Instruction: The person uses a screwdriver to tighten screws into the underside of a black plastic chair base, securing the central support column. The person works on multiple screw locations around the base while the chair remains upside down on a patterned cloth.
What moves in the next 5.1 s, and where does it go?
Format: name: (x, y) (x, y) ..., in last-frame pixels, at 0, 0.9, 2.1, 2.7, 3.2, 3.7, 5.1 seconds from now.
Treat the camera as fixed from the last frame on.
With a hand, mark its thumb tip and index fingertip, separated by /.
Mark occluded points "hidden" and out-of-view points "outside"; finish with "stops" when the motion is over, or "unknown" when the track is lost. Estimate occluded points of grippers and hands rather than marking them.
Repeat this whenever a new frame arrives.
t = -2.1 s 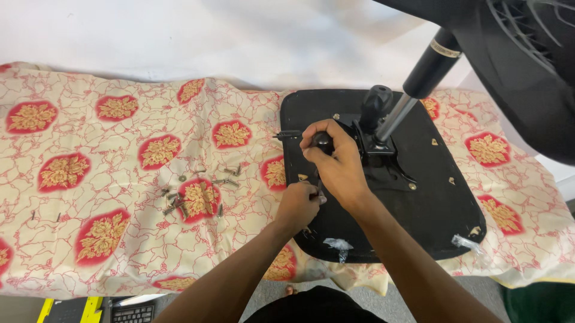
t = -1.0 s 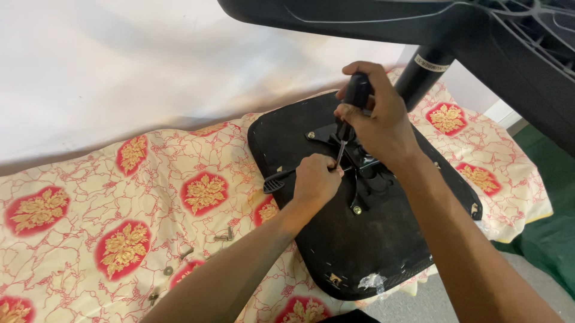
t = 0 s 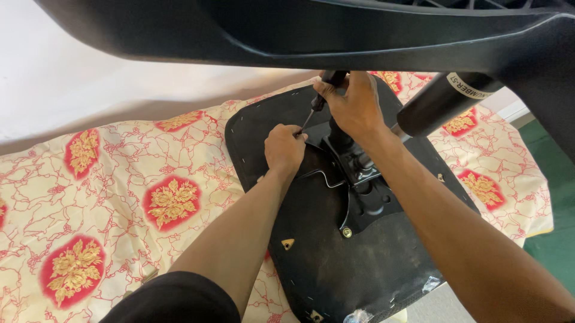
right hand: (314, 82)/(329, 73) (304, 86)/(321, 69) (306, 90)/(325, 62) (307, 91)/(333, 82) (316, 82)/(323, 68) (321, 77)/(327, 75) (334, 102)/(365, 68)

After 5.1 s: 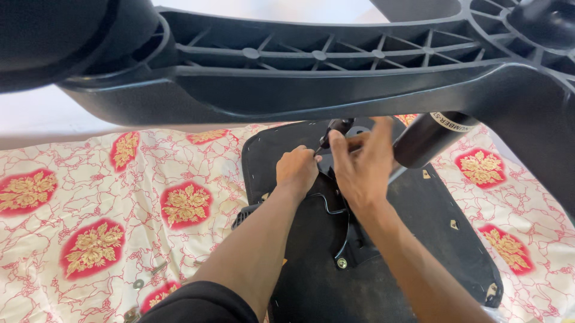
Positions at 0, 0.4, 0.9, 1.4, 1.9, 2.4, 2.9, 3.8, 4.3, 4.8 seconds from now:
black-handled screwdriver: (328, 138) (328, 136) (331, 135) (332, 141) (325, 139) (321, 138) (327, 126) (321, 124) (325, 123) (331, 130)
black plastic star-shaped chair base: (485, 67) (490, 66) (486, 63) (475, 66) (453, 73) stops
right hand: (335, 134)/(366, 107) (378, 133)/(458, 118) (382, 137)/(453, 109) (378, 132)/(434, 106) (328, 144)/(334, 109) (313, 134)/(323, 110) (315, 110)/(329, 92) (312, 113)/(324, 91) (313, 110)/(329, 88) (321, 123)/(341, 97)

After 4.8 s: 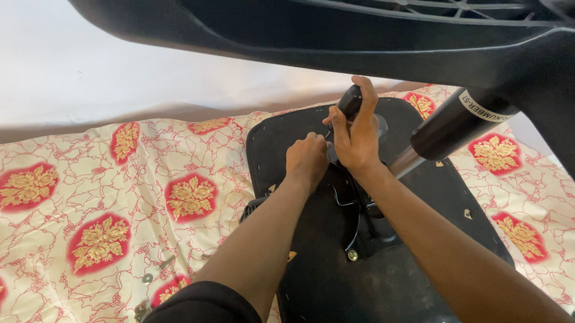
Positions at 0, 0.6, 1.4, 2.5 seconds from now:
left hand: (328, 144)/(321, 148) (328, 147)/(320, 148) (320, 156)/(321, 151) (324, 150)/(319, 149)
right hand: (334, 108)/(355, 78) (321, 92)/(353, 79) (340, 83)/(356, 74) (349, 84)/(360, 80)

